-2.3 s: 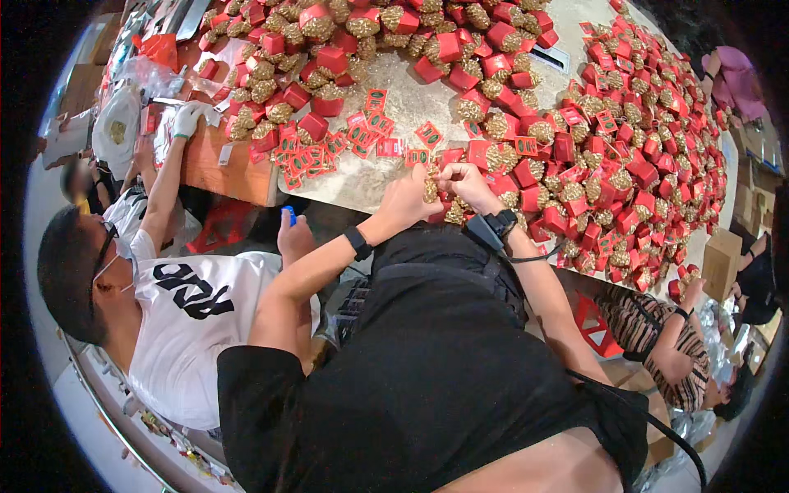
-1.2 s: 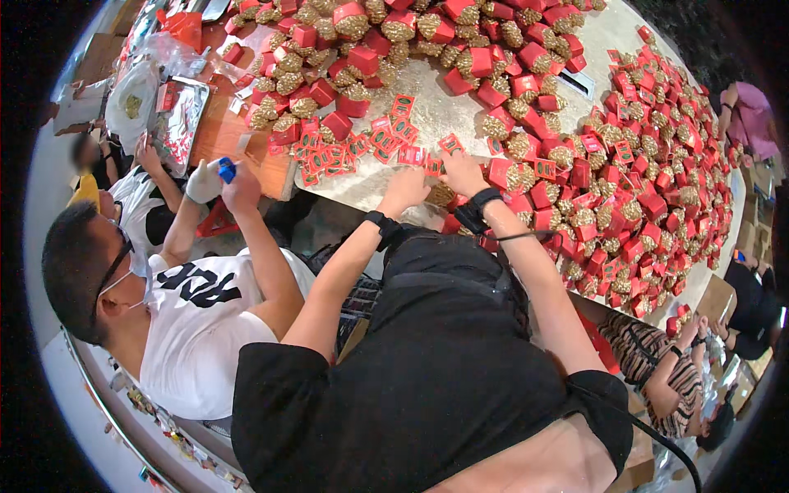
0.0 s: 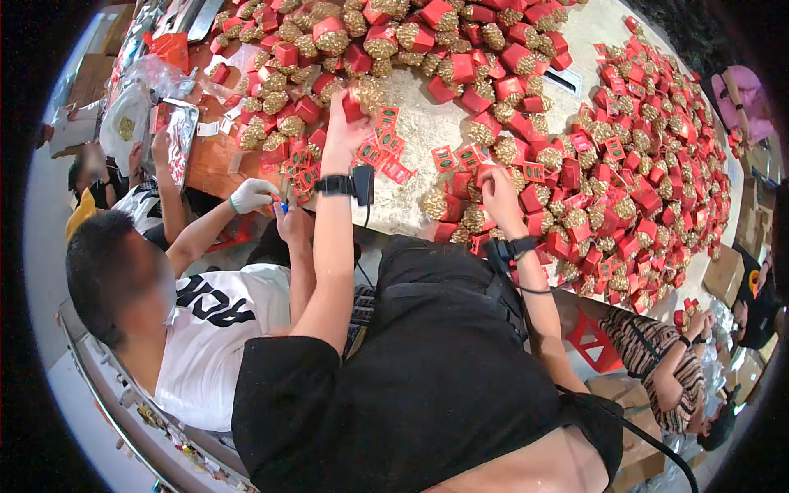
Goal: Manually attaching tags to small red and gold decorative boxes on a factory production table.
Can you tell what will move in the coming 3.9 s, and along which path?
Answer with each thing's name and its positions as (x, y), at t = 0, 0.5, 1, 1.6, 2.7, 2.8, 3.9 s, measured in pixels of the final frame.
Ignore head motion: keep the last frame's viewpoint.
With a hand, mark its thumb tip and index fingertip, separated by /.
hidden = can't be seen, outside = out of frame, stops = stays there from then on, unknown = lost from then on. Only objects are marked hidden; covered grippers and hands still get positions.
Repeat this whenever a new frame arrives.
red and gold box: (360, 101) (395, 162) (425, 130) (423, 124) (447, 177) (448, 178) (480, 175)
red and green paper tag: (470, 157) (458, 159) (438, 155) (442, 142) (491, 176) (491, 177) (517, 178)
left hand: (347, 88)/(361, 93) (376, 146)/(405, 154) (401, 120)/(413, 124) (419, 118)/(411, 120) (443, 180)/(439, 158) (444, 181)/(439, 159) (475, 175)/(468, 152)
right hand: (485, 182)/(483, 178) (463, 153)/(466, 148) (444, 152)/(444, 147) (466, 126)/(459, 127) (499, 178)/(495, 171) (499, 178)/(495, 170) (522, 179)/(520, 172)

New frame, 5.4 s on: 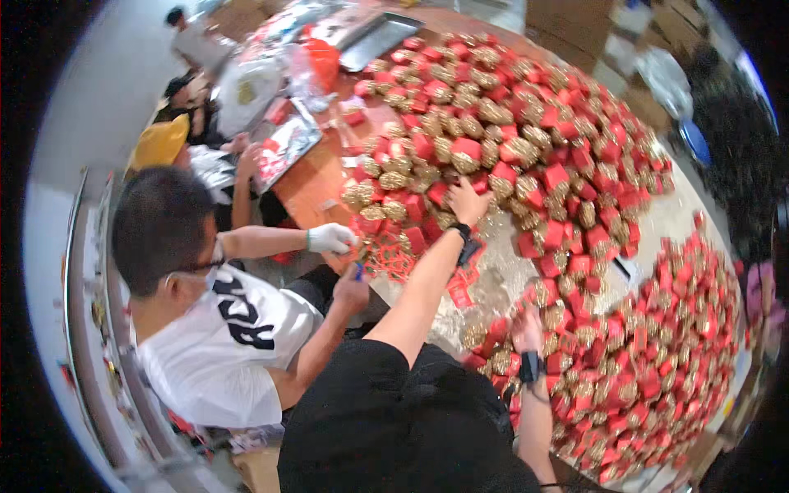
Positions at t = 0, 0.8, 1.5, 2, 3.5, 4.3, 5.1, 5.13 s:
red and gold box: (459, 195) (510, 299) (529, 333) (516, 337) (498, 367) hidden hidden hidden
red and gold box: (435, 227) (435, 227) (435, 227) (435, 227) (435, 227) (421, 209) (475, 245) (483, 253)
red and green paper tag: hidden (526, 319) (556, 323) (546, 331) (524, 349) hidden hidden hidden
left hand: (492, 195)/(461, 179) (505, 303)/(507, 295) (530, 350)/(537, 304) (513, 355)/(524, 315) (488, 376)/(510, 355) (443, 224)/(430, 203) (485, 258)/(469, 234) (486, 267)/(473, 242)
right hand: (527, 306)/(524, 306) (541, 329)/(535, 326) (558, 331)/(561, 314) (539, 338)/(546, 324) (522, 358)/(522, 362) (540, 318)/(558, 303) (512, 268)/(513, 262) (519, 271)/(520, 264)

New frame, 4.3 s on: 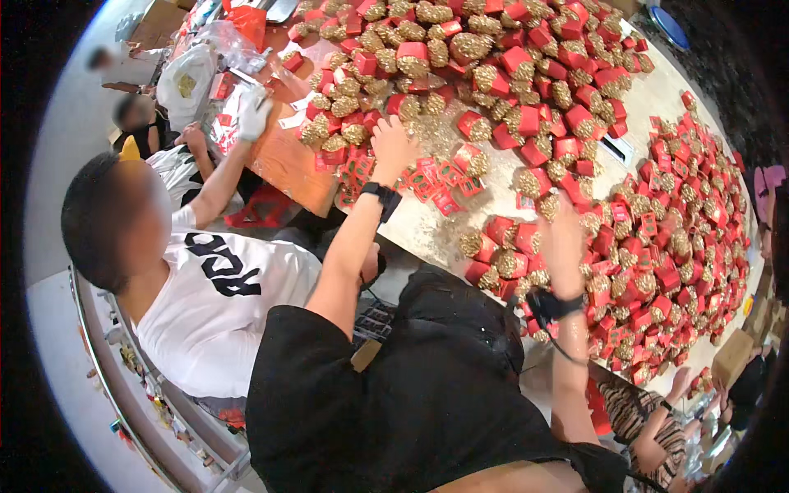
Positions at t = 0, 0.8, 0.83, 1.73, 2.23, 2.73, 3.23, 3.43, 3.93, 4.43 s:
red and gold box: (392, 128) (451, 149) (460, 157) (503, 242) (499, 244) (500, 249) (499, 251) (501, 256) (509, 251) hidden
red and green paper tag: hidden (489, 159) (502, 162) (534, 228) (533, 230) (535, 244) (531, 239) (529, 241) (530, 236) hidden
left hand: (419, 138)/(400, 120) (466, 162)/(446, 141) (469, 171)/(451, 148) (504, 251)/(495, 213) (499, 256)/(492, 220) (508, 265)/(491, 227) (506, 266)/(492, 231) (502, 268)/(492, 236) (509, 268)/(501, 227) (483, 187)/(489, 152)
right hand: (539, 218)/(556, 201) (499, 168)/(499, 162) (506, 170)/(506, 163) (538, 234)/(538, 224) (539, 241)/(533, 237) (542, 241)/(538, 241) (543, 243)/(540, 246) (540, 251)/(537, 252) (544, 254)/(538, 254) (535, 204)/(547, 194)

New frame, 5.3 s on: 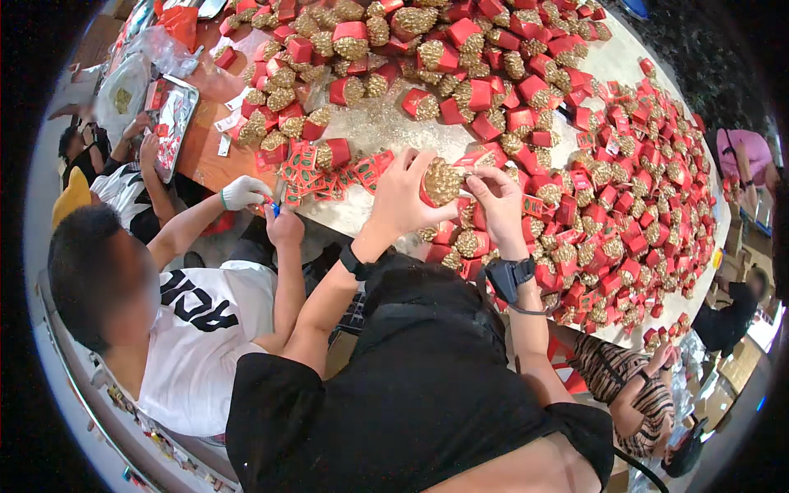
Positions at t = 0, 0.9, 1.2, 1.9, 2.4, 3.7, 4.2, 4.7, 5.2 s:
red and gold box: (440, 182) (451, 244) (451, 245) hidden hidden hidden hidden hidden hidden
red and gold box: (420, 105) (420, 105) (420, 105) (420, 105) (425, 110) (441, 160) (465, 216) (466, 231) (468, 239)
red and green paper tag: (469, 163) (478, 192) (474, 196) hidden hidden hidden hidden hidden hidden
red and green paper tag: hidden hidden hidden (421, 170) (423, 150) (449, 202) (491, 217) (491, 221) (490, 237)
left hand: (449, 200)/(435, 156) (464, 243)/(445, 197) (466, 242)/(444, 198) (400, 149)/(389, 115) (432, 126)/(424, 97) (438, 143)/(449, 146) (469, 227)/(474, 181) (466, 244)/(476, 202) (468, 249)/(476, 211)
right hand: (472, 178)/(472, 168) (483, 210)/(483, 211) (477, 213)/(484, 215) (523, 256)/(539, 238) (427, 173)/(422, 157) (458, 214)/(461, 193) (490, 222)/(491, 213) (491, 232)/(489, 224) (494, 242)/(489, 240)

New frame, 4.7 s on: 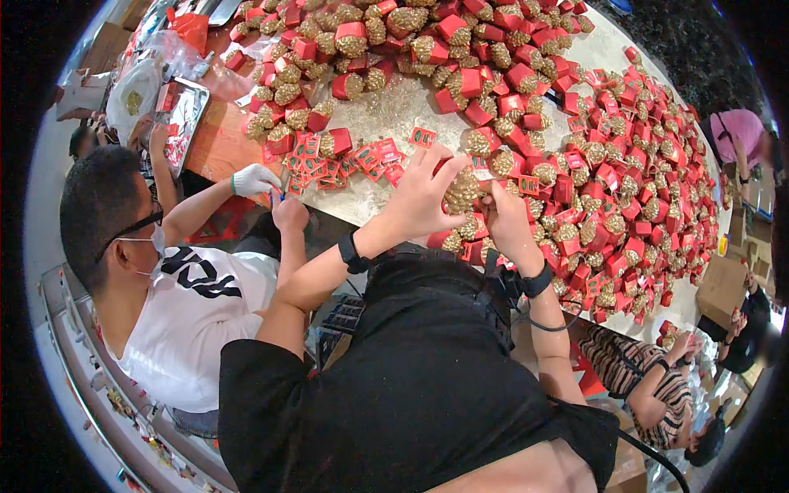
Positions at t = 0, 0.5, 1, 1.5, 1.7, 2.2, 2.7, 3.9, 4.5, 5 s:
red and gold box: (377, 78) (377, 78) (377, 78) (379, 72) (385, 74) (442, 164) (455, 202) (464, 221) hidden hidden
red and gold box: hidden hidden hidden hidden hidden (479, 110) (479, 110) (479, 110) (479, 110) (442, 112)
red and green paper tag: (486, 187) (486, 204) hidden hidden hidden hidden hidden hidden hidden hidden
red and green paper tag: (423, 137) (423, 137) (423, 137) (423, 136) (418, 133) (477, 156) (482, 194) (487, 198) hidden hidden
left hand: (462, 209)/(467, 163) (465, 218)/(469, 175) (419, 171)/(408, 150) (393, 84)/(373, 68) (398, 84)/(377, 71) (446, 181)/(435, 151) (458, 214)/(455, 184) (459, 227)/(464, 207) (454, 144)/(434, 117) (465, 131)/(443, 101)
right hand: (488, 202)/(484, 193) (491, 212)/(486, 210) (544, 232)/(565, 219) (406, 147)/(407, 139) (424, 144)/(423, 134) (500, 169)/(494, 158) (480, 199)/(478, 187) (497, 211)/(495, 215) (605, 229)/(621, 225) (454, 185)/(460, 184)

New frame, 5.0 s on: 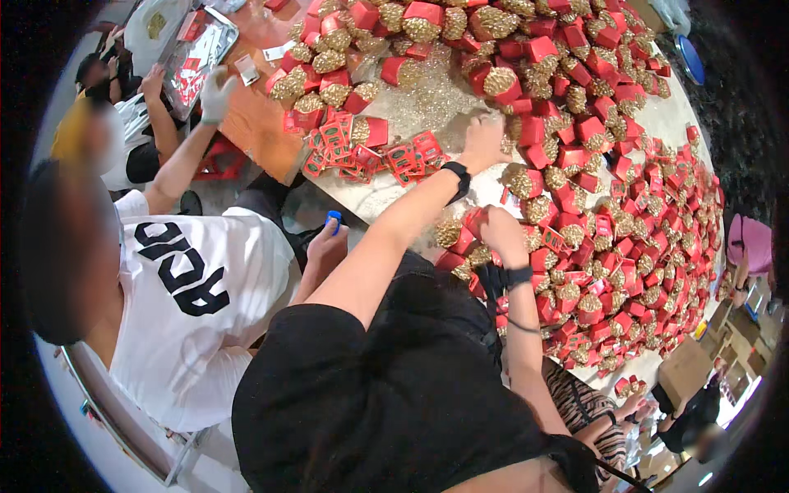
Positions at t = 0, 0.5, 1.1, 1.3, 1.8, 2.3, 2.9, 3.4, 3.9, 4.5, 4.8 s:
red and gold box: (496, 133) (379, 159) (455, 212) (482, 238) (490, 260) (495, 273) (504, 277) hidden hidden hidden hidden
red and gold box: hidden hidden (488, 94) (488, 94) (488, 94) (488, 94) (488, 94) (478, 98) (443, 132) (483, 263) (486, 286)
red and green paper tag: hidden (424, 145) (509, 219) (517, 229) (511, 232) (518, 249) (523, 252) hidden hidden hidden hidden
red and green paper tag: hidden hidden hidden hidden hidden (433, 193) (433, 193) (433, 193) (424, 183) (502, 243) (508, 262)
left hand: (510, 157)/(498, 117) (399, 162)/(372, 150) (462, 221)/(455, 185) (484, 247)/(484, 211) (491, 269)/(493, 231) (495, 274)/(500, 243) (496, 284)/(505, 247) (481, 119)/(457, 96) (459, 136)/(450, 108) (465, 262)/(489, 240) (466, 271)/(493, 253)
right hand: (482, 214)/(489, 213) (424, 163)/(429, 153) (505, 219)/(510, 210) (526, 244)/(534, 231) (519, 261)/(518, 249) (518, 263)/(518, 259) (523, 281)/(525, 276) (509, 265)/(524, 256) (425, 206)/(426, 203) (501, 256)/(503, 234) (501, 260)/(502, 251)

